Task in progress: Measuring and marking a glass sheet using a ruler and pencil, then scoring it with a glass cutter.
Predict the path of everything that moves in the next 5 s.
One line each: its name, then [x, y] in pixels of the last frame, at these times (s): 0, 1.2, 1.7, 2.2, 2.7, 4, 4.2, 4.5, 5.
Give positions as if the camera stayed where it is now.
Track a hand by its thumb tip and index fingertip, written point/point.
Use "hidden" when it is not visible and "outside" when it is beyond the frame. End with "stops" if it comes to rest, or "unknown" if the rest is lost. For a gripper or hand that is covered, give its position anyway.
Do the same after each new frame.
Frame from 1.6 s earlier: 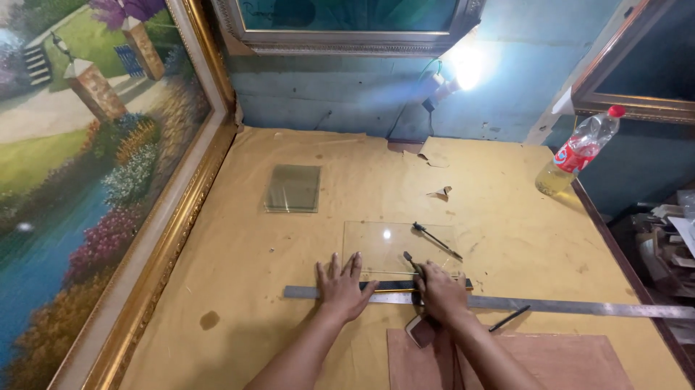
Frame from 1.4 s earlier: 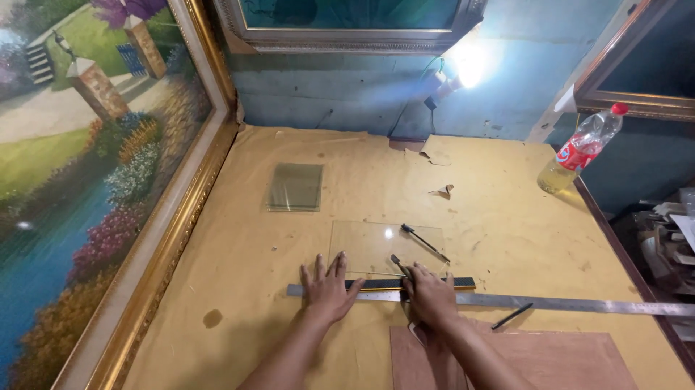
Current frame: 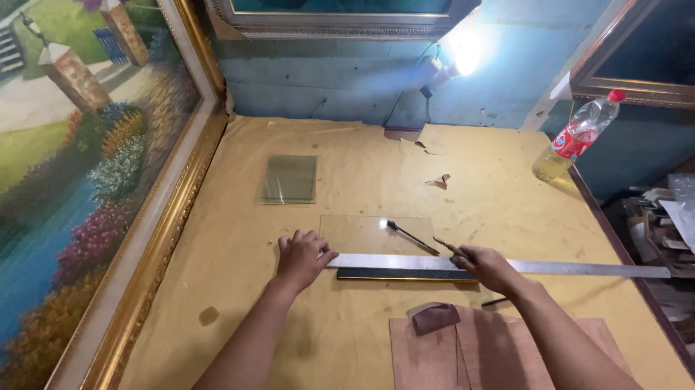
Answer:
long steel ruler: [494, 265] [497, 254] [508, 253] [487, 253] [492, 251] stops
black marking pen: [494, 301] [494, 301] [500, 290] [438, 241] [405, 230] [411, 231] stops
brass-handled glass cutter: [454, 249] [410, 290] stops
left hand: [336, 253]/[327, 256] [337, 256]/[310, 255] stops
right hand: [455, 260]/[457, 265] [418, 284]/[417, 281] [507, 294]/[507, 290] [429, 238]/[424, 237] [391, 236]/[389, 235] [397, 237]/[394, 235] stops

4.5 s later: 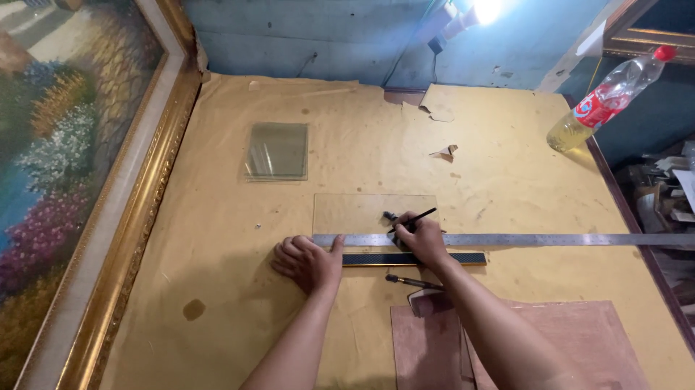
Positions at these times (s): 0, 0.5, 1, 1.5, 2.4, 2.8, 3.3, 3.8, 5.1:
black marking pen: [413, 219] [413, 220] [413, 222] [412, 221] [409, 220] [410, 221] [414, 220] [410, 217] [415, 276]
thin dark swab with bulbous tip: [392, 217] [392, 217] [392, 217] [392, 217] [392, 217] [392, 217] [392, 217] [392, 217] [388, 284]
right hand: [398, 228]/[395, 224] [397, 226]/[394, 221] [397, 230]/[392, 227] [397, 230]/[392, 228] [394, 225]/[391, 223] [395, 223]/[393, 221] [396, 223]/[389, 217] [393, 224]/[390, 220] [404, 273]/[401, 262]

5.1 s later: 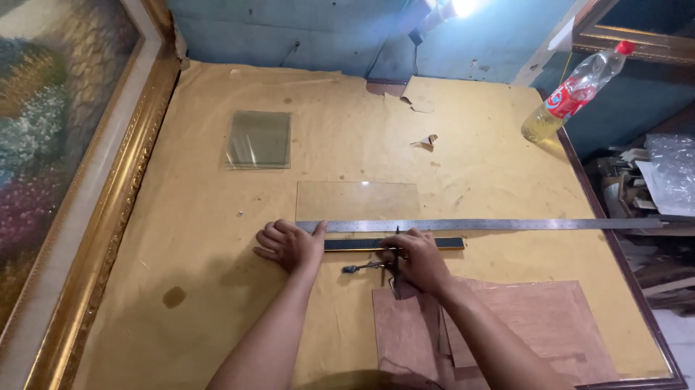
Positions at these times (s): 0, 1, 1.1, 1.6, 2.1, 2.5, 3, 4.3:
long steel ruler: [483, 224] [498, 199] [493, 196] [471, 192] [468, 191] [468, 191] [472, 192] [485, 250]
black marking pen: [396, 256] [454, 200] [454, 185] [396, 169] [387, 173] [387, 174] [388, 174] [461, 254]
left hand: [319, 228]/[286, 226] [322, 199]/[287, 196] [321, 199]/[288, 196] [320, 197]/[288, 195] [322, 196]/[290, 195] [323, 196]/[292, 196] [322, 196]/[291, 195] [334, 275]/[314, 259]
right hand: [386, 256]/[384, 245] [453, 202]/[450, 191] [451, 179]/[442, 172] [380, 174]/[376, 176] [373, 178]/[370, 179] [373, 180]/[371, 181] [375, 180]/[372, 181] [446, 259]/[451, 253]

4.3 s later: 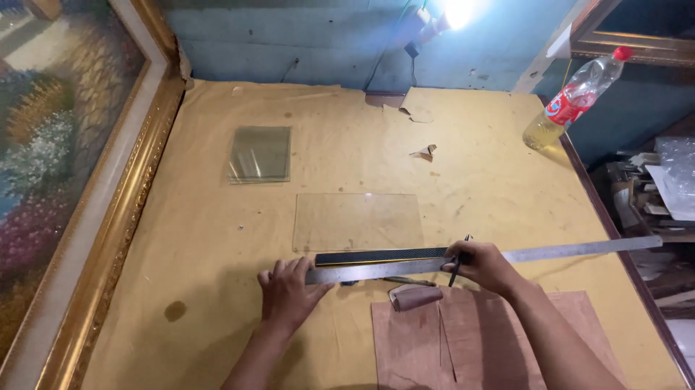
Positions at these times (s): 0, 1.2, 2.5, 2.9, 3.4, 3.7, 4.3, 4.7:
long steel ruler: [483, 258] [491, 271] [475, 271] stops
black and gold frame strip: [384, 256] [381, 253] [352, 222] [352, 222] [352, 222] [352, 217] [357, 212] [351, 210]
black marking pen: [458, 262] [446, 248] hidden [436, 253] stops
thin dark swab with bulbous tip: [352, 283] [352, 283] [352, 283] [358, 302] [377, 290] [379, 247] [374, 254] [369, 253]
left hand: [331, 286]/[312, 270] [319, 286]/[306, 287] [341, 289]/[350, 277] [323, 281]/[332, 269] [338, 240]/[341, 225] [355, 226]/[351, 200] [360, 230]/[356, 195] [355, 228]/[351, 197]
right hand: [444, 268]/[450, 262] [444, 258]/[437, 235] [420, 261]/[428, 234] [364, 309]/[363, 300] [367, 275]/[370, 270] [358, 260]/[374, 246] [353, 275]/[369, 255] [345, 273]/[364, 257]

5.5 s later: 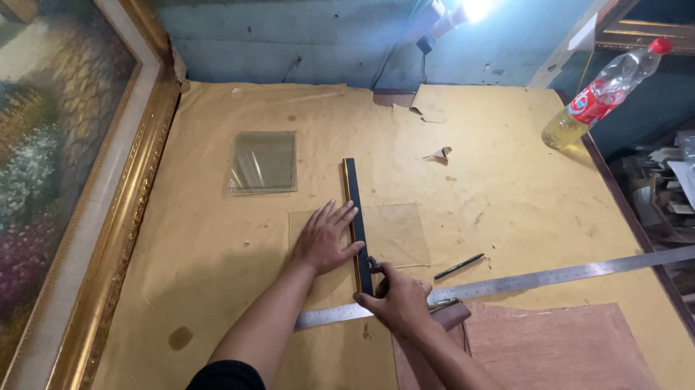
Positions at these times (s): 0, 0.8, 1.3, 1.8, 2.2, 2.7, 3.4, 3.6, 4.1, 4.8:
thin dark swab with bulbous tip: [378, 269] [379, 269] [379, 270] [378, 269] [377, 269] [400, 256] [378, 254] [371, 213] [388, 279] [471, 227]
left hand: [362, 244]/[356, 208] [363, 243]/[357, 207] [363, 244]/[357, 208] [365, 255]/[357, 207] [364, 263]/[357, 206] stops
right hand: [358, 297]/[371, 276] [359, 298]/[372, 279] [359, 300]/[373, 282] [359, 298]/[373, 280] [360, 298]/[372, 281] [400, 269]/[398, 264] [383, 263]/[385, 256] [372, 220]/[376, 217] [397, 283]/[392, 280] [416, 309]/[415, 299]

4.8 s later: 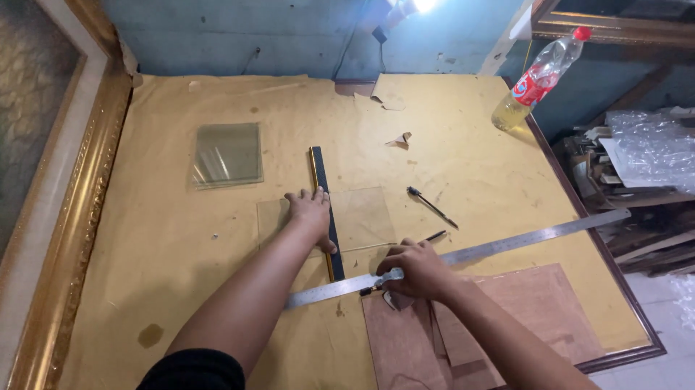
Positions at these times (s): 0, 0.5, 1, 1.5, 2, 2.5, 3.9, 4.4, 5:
brass-handled glass cutter: [382, 285] [373, 230] [356, 237] [343, 248] [332, 198] [331, 196] [330, 194] [330, 195] [352, 266]
left hand: [336, 251]/[326, 197] [338, 252]/[327, 195] [336, 249]/[326, 196] [332, 243]/[327, 196] [322, 250]/[326, 197] [335, 255]/[324, 198] stops
right hand: [384, 286]/[383, 276] [381, 228]/[373, 227] [361, 240]/[360, 239] [348, 255]/[353, 250] [344, 203]/[344, 199] [351, 199]/[344, 196] [350, 190]/[345, 192] [332, 196]/[339, 197] [355, 270]/[365, 269]

